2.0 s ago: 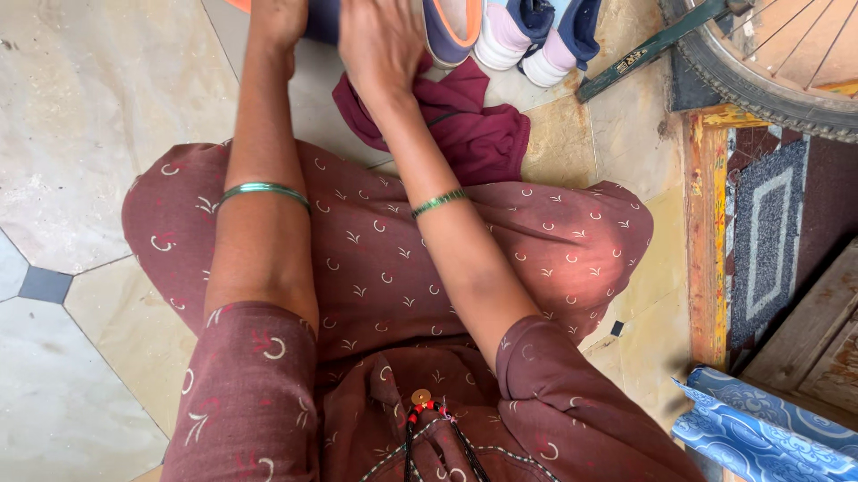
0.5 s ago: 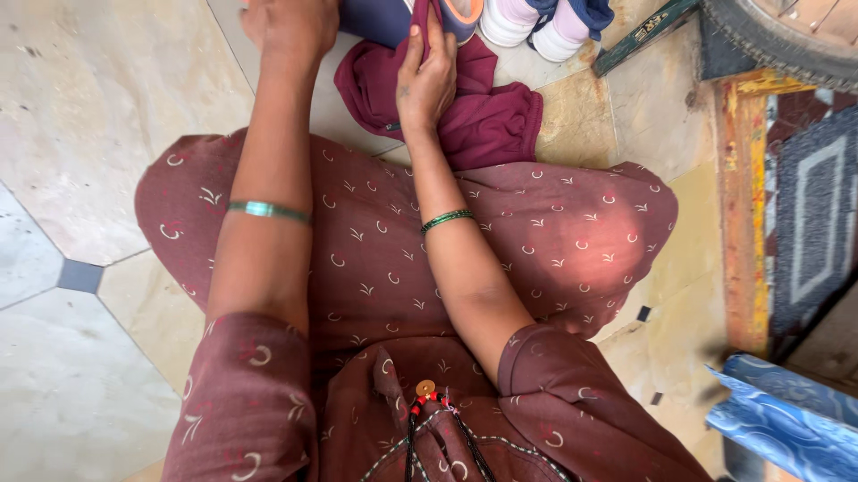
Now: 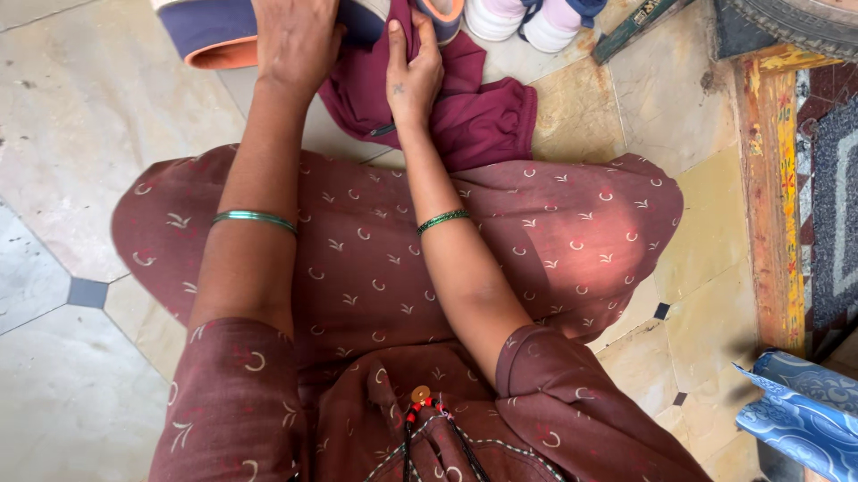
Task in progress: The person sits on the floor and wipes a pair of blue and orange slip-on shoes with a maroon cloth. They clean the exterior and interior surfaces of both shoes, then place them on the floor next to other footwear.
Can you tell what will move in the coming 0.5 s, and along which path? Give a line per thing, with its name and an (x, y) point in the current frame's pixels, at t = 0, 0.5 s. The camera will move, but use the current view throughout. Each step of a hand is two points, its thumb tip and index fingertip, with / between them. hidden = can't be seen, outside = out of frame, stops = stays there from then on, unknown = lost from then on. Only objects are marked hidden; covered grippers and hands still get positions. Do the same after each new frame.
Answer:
blue and orange slip-on shoe: (248, 27) (261, 39)
left hand: (337, 28)/outside (280, 7)/outside

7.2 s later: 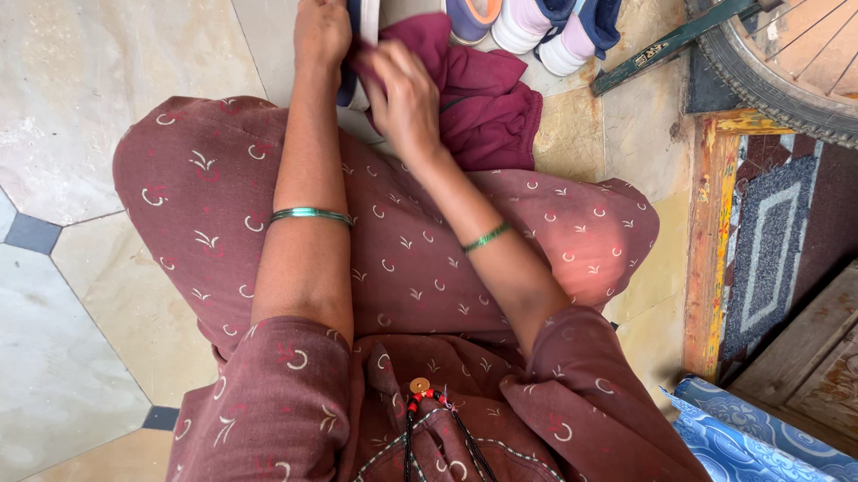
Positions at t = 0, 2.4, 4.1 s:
blue and orange slip-on shoe: (357, 33) (369, 38) (304, 8)
maroon cloth: (463, 96) (470, 113) hidden
left hand: outside/(339, 6) (369, 59)/(351, 20) outside/(382, 2)
right hand: (371, 72)/(365, 53) (403, 16)/(419, 11) unknown

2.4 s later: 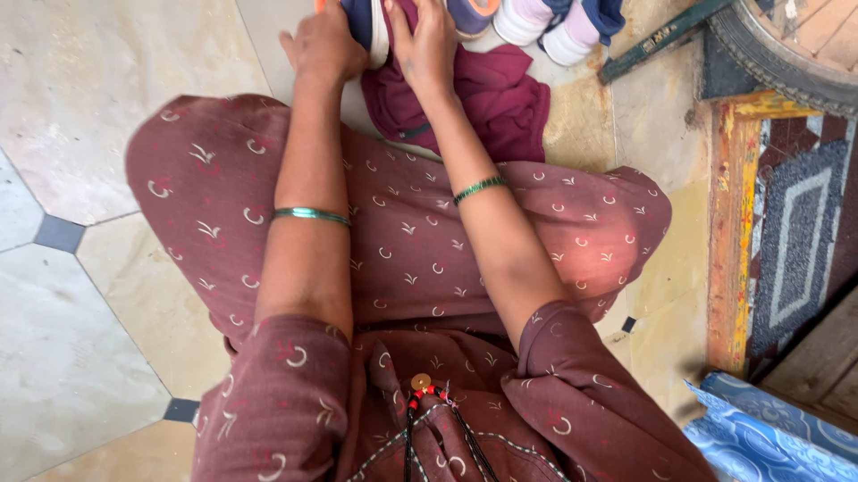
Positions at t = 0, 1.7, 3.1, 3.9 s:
blue and orange slip-on shoe: (362, 27) outside (251, 10) (276, 6)
maroon cloth: (466, 99) hidden (556, 85) (476, 77)
left hand: (363, 49)/(343, 9) outside (350, 4)/(354, 3) outside

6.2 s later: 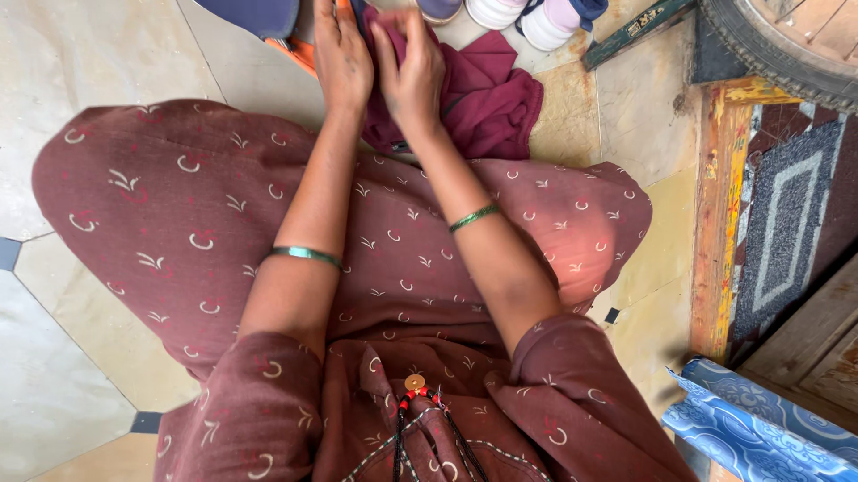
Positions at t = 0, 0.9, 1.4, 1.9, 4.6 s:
maroon cloth: (463, 94) (461, 91) (445, 85) (441, 86) (449, 99)
left hand: (344, 10)/outside outside unknown
right hand: (378, 24)/(392, 12) outside outside outside (343, 37)/(337, 20)

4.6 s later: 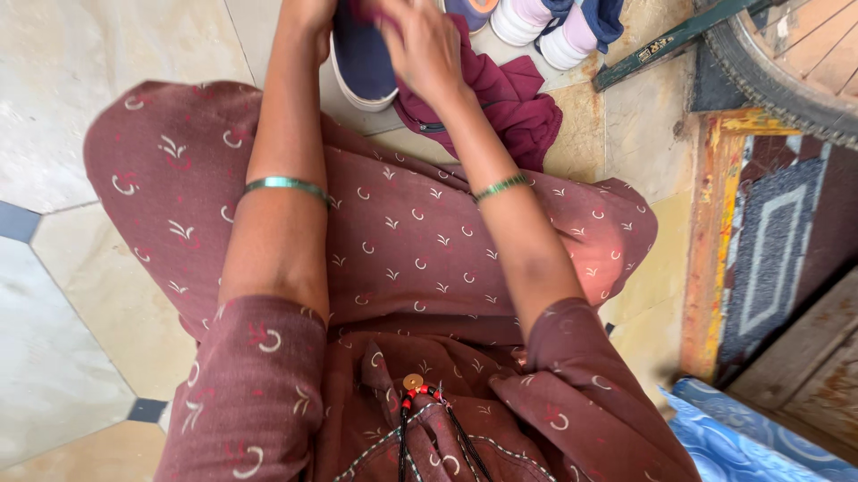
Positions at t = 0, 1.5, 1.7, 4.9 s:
maroon cloth: (480, 100) (486, 115) (491, 117) (473, 100)
right hand: (383, 30)/(380, 13) (451, 90)/(442, 72) (466, 87)/(458, 66) outside/(411, 5)

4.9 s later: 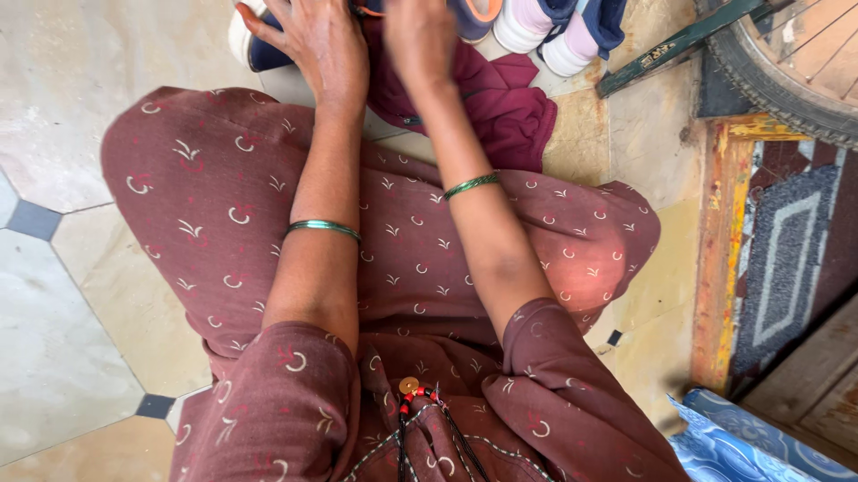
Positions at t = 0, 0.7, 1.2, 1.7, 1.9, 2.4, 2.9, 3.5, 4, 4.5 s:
blue and orange slip-on shoe: hidden (333, 18) (330, 7) (323, 19) (331, 21) (337, 21) (335, 14) (345, 14) (380, 9) outside
right hand: outside/(407, 7) outside outside unknown

